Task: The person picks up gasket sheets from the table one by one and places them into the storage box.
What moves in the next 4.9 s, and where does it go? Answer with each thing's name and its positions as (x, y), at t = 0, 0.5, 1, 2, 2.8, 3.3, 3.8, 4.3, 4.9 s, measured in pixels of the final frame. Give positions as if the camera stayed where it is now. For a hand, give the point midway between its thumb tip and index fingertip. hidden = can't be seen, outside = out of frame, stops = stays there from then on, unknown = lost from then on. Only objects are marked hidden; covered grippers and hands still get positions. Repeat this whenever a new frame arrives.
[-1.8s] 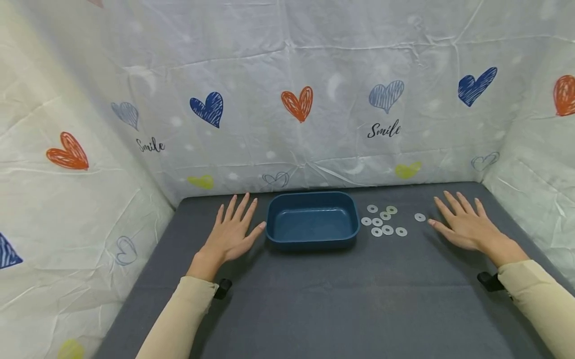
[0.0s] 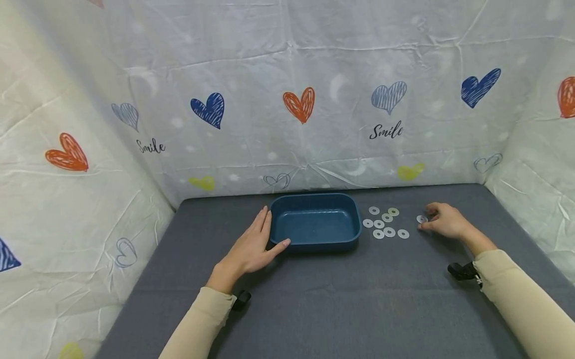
small metal ring gasket: (421, 218) (420, 218) (419, 219) (420, 218) (420, 218) (417, 212) (404, 210) (383, 210) (365, 212)
right hand: (401, 215) (400, 215) (399, 217) (398, 219) (399, 213) (396, 211) (382, 210) (363, 210) (344, 212)

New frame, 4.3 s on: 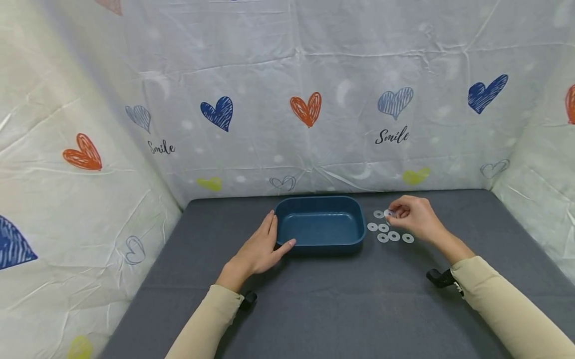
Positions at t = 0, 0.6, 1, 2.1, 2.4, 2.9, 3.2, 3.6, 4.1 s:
small metal ring gasket: (388, 213) (370, 215) (360, 214) (328, 217) (319, 217) (305, 219) (295, 219) (291, 220) (291, 227)
right hand: (368, 214) (349, 215) (339, 215) (307, 217) (299, 217) (286, 218) (276, 218) (273, 220) (274, 223)

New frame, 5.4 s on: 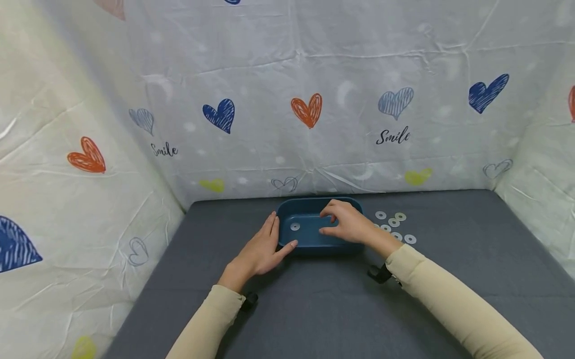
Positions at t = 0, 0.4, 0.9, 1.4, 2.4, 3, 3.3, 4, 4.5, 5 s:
small metal ring gasket: (410, 238) (410, 238) (410, 238) (410, 238) (410, 238) (409, 238) (409, 238) (408, 237) (410, 231) (401, 226)
right hand: (302, 223) (317, 223) (336, 226) (360, 228) (385, 234) (386, 235) (385, 236) (386, 237) (387, 231) (378, 225)

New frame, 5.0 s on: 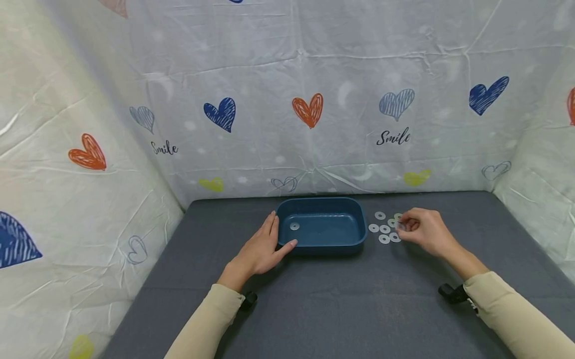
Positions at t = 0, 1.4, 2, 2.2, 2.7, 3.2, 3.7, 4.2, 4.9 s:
small metal ring gasket: (401, 226) (358, 220) (344, 219) (338, 219) (321, 222) (306, 224) (300, 228) (291, 234) (290, 233)
right hand: (378, 226) (337, 221) (324, 220) (318, 220) (301, 222) (287, 225) (281, 227) (272, 233) (272, 231)

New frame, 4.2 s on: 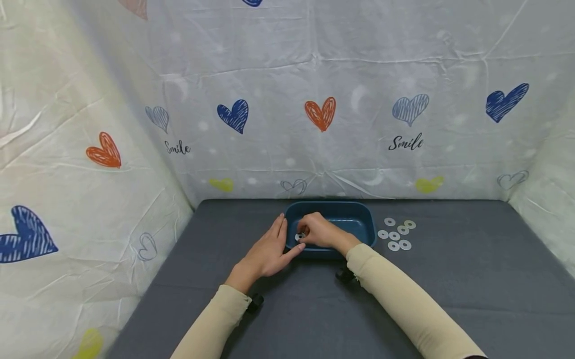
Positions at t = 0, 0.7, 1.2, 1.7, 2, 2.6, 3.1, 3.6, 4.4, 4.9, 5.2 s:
right hand: (280, 235) (280, 233) (283, 232) (304, 233) (316, 234) (338, 233) (362, 235) (378, 240) stops

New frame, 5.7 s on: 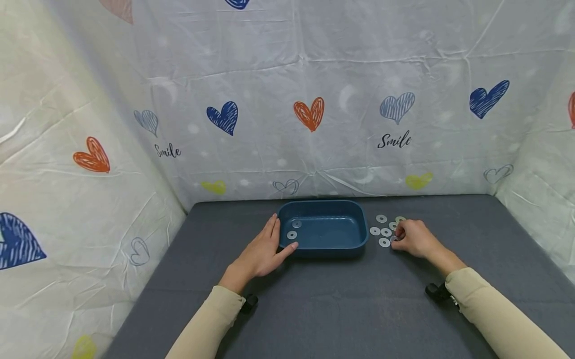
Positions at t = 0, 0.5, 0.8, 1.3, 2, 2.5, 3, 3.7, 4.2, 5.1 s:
small metal ring gasket: (394, 239) (395, 238) (398, 235) (396, 231) (385, 228) (370, 227) (353, 227) (328, 224) (313, 222) (305, 224)
right hand: (374, 239) (375, 238) (376, 234) (374, 230) (365, 228) (350, 227) (334, 227) (309, 224) (294, 222) (288, 224)

